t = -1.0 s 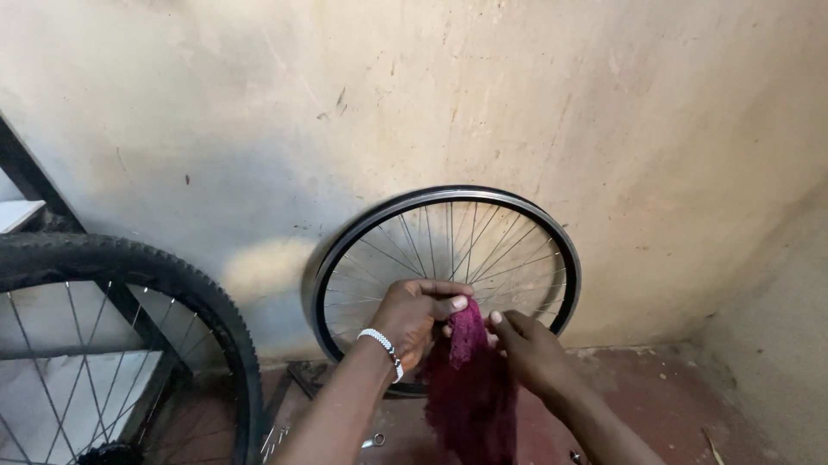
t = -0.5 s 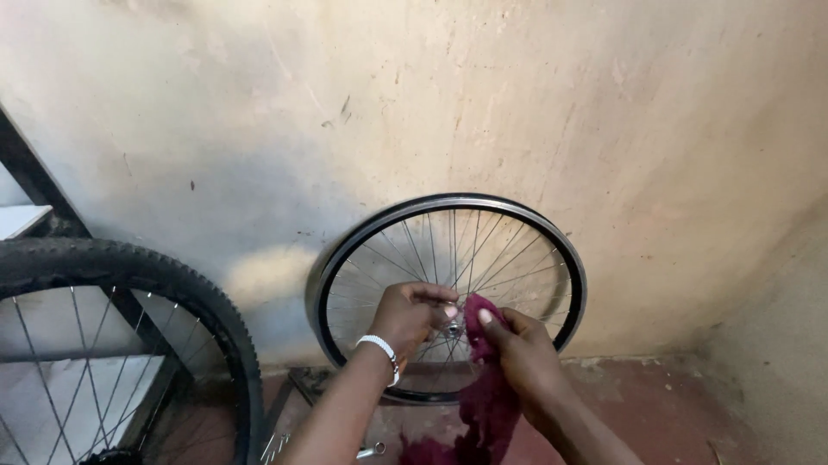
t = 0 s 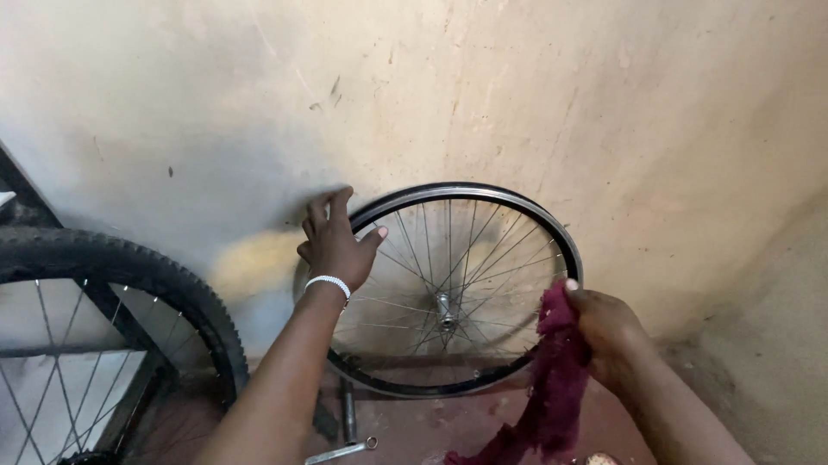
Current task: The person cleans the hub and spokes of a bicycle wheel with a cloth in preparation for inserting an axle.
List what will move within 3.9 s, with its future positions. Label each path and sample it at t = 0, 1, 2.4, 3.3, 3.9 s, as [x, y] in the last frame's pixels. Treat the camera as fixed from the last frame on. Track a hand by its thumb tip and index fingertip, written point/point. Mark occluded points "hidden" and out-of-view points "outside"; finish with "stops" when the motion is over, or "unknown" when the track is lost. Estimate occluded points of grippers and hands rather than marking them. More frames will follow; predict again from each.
black tireless bicycle wheel: [444, 292] [420, 419] [434, 336] [444, 320] [443, 319]
maroon cloth: [551, 385] [628, 432] [492, 455] [500, 447] [502, 454]
left hand: [383, 235]/[352, 195] [301, 287]/[302, 288] [425, 236]/[441, 217] [447, 227]/[464, 211] [447, 224]/[462, 208]
right hand: [573, 286]/[552, 297] [626, 318]/[617, 325] [477, 371]/[487, 368] [473, 362]/[474, 353] [480, 368]/[484, 363]

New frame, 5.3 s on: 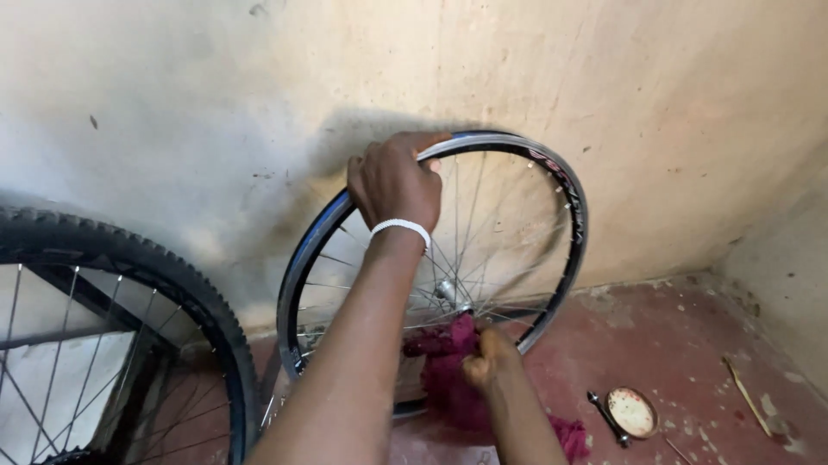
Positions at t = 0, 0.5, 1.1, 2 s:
maroon cloth: [466, 381] [492, 398] [460, 393] [457, 404]
left hand: [430, 167]/[447, 144] [446, 163]/[468, 139] [446, 167]/[468, 145] [435, 161]/[451, 136]
right hand: [470, 319]/[463, 317] [482, 315]/[478, 324] [474, 326]/[468, 332] [479, 320]/[482, 323]

